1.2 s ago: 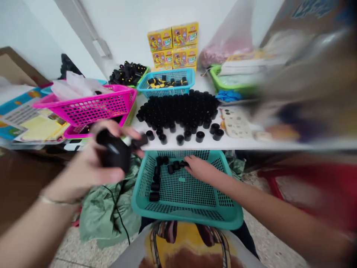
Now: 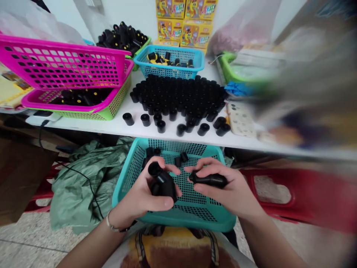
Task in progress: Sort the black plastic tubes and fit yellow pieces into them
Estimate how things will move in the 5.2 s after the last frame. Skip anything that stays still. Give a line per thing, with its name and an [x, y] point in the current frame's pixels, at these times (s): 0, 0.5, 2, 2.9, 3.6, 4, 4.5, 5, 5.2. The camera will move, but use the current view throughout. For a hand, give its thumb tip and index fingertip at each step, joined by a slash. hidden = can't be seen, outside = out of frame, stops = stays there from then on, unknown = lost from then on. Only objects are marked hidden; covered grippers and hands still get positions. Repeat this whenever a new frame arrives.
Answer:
bunch of black plastic inner tubes: [163, 183] [175, 186] [168, 183] [147, 164] [150, 167] [148, 168] [154, 188] [147, 169] [145, 169]
black plastic tube: [211, 180] [205, 194] [193, 187] [225, 127] [225, 127] [225, 127] [225, 127] hidden hidden
black plastic tube: [178, 162] [178, 162] [178, 162] [178, 163] [182, 177] [177, 181] [182, 194] [224, 130] [221, 132]
left hand: [175, 204]/[165, 171] [190, 212]/[180, 181] [183, 185]/[173, 182] [153, 158]/[142, 156] [160, 167]/[146, 167] [158, 166]/[143, 168] [174, 189]/[162, 195] [159, 164]/[149, 162] [156, 164]/[147, 163]
right hand: [196, 188]/[197, 179] [193, 219]/[190, 191] [190, 195]/[175, 187] [177, 169]/[175, 160] [181, 186]/[182, 169] [177, 190]/[178, 174] [181, 199]/[178, 182] [221, 137]/[226, 125] [199, 153]/[191, 142]

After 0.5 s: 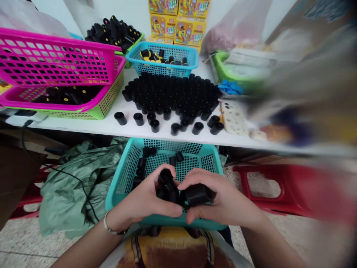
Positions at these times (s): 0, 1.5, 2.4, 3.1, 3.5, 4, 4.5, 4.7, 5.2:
bunch of black plastic inner tubes: [168, 187] [161, 184] [140, 165] [142, 168] [140, 169] [146, 190] [139, 170] stops
black plastic tube: [196, 195] [185, 188] [217, 126] [217, 126] [217, 126] [217, 126] hidden hidden hidden
black plastic tube: [172, 161] [172, 161] [173, 163] [176, 177] [170, 182] [175, 195] [217, 129] [214, 131] [214, 131]
black plastic tube: [179, 156] [179, 156] [179, 156] [179, 156] [179, 156] [179, 156] [179, 156] [179, 156] [173, 168]
left hand: [183, 213]/[173, 181] [176, 185]/[167, 183] [145, 159]/[134, 157] [153, 168]/[138, 168] [150, 167]/[135, 170] [167, 190]/[154, 197] [151, 164]/[142, 163] [148, 165]/[140, 164] [152, 173]/[141, 170]
right hand: [186, 220]/[183, 191] [184, 195]/[168, 187] [172, 168]/[170, 159] [175, 186]/[175, 169] [170, 190]/[172, 175] [173, 200]/[171, 182] [214, 136]/[219, 124] [193, 152]/[185, 141] [169, 179]/[168, 164]

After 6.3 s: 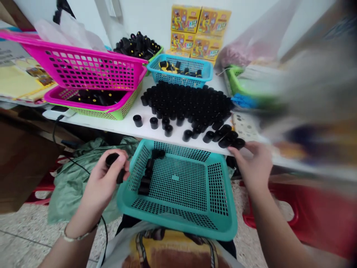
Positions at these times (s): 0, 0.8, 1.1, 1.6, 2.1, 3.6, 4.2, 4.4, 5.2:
bunch of black plastic inner tubes: [115, 165] [133, 173] [136, 170] [145, 166] [151, 170] [128, 168] [150, 204] [151, 195] [152, 202]
black plastic tube: hidden [154, 170] [163, 176] [167, 169] [165, 176] hidden hidden hidden hidden
black plastic tube: [144, 191] [144, 191] [144, 191] hidden hidden [141, 191] [169, 206] [172, 203] [178, 233]
left hand: [125, 157]/[124, 157] [126, 161]/[138, 156] [126, 161]/[133, 166] [141, 157]/[145, 165] [149, 166]/[151, 168] [127, 170]/[128, 162] [154, 215]/[149, 200] [155, 206]/[151, 190] unknown
right hand: [230, 147]/[246, 143] [156, 177]/[151, 178] [159, 184]/[156, 178] [163, 179]/[159, 157] [159, 184]/[155, 176] [139, 197]/[141, 188] [164, 219]/[162, 199] [171, 214]/[167, 196] outside/[156, 243]

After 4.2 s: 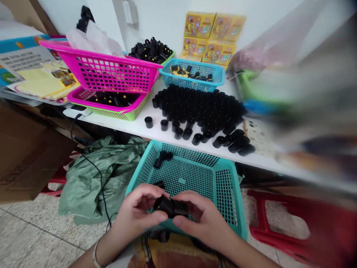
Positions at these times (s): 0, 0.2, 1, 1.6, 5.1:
bunch of black plastic inner tubes: [162, 205] [163, 196] [165, 204] [166, 211] hidden
black plastic tube: [179, 209] [182, 206] [189, 237] [185, 211] hidden
left hand: [166, 216]/[161, 201] [166, 207]/[164, 191] unknown
right hand: [174, 221]/[172, 201] [181, 217]/[178, 198] outside/[167, 244] [190, 219]/[175, 204] [174, 175]/[166, 171]

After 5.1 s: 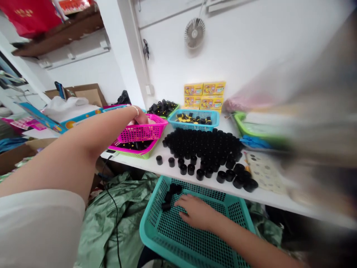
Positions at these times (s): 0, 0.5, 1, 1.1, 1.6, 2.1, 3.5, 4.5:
black plastic tube: [177, 190] [173, 187] [186, 208] [188, 208] [214, 203] [210, 215] hidden hidden
bunch of black plastic inner tubes: hidden hidden hidden [145, 117] [186, 198] [187, 208] [164, 212] [174, 208]
black plastic tube: [166, 207] [166, 207] [166, 207] [166, 207] hidden hidden hidden [182, 212]
left hand: [146, 133]/[147, 131] [147, 128]/[151, 126] unknown
right hand: [182, 211]/[174, 206] [179, 191]/[172, 189] [186, 215]/[178, 208] [187, 214]/[179, 207] [216, 216]/[220, 198] [211, 230]/[210, 212] [168, 216]/[165, 208] [183, 213]/[179, 203]

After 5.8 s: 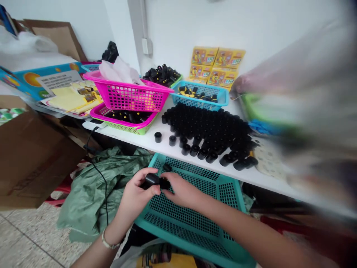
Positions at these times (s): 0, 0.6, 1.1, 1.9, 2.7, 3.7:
bunch of black plastic inner tubes: [151, 181] [161, 185] [170, 190] [149, 191] [155, 183] hidden
black plastic tube: [165, 183] [179, 190] [184, 199] [234, 159] hidden hidden
black plastic tube: [167, 167] [167, 167] [167, 167] [167, 167] [171, 189] [186, 199]
left hand: [164, 187]/[157, 172] [168, 188]/[169, 174] [173, 195]/[180, 180] [151, 177]/[151, 171] [159, 191]/[145, 192] [175, 213]/[184, 186]
right hand: [163, 191]/[160, 180] [180, 198]/[172, 181] [182, 205]/[175, 193] [215, 163]/[221, 149] [168, 201]/[163, 183] [181, 200]/[174, 203]

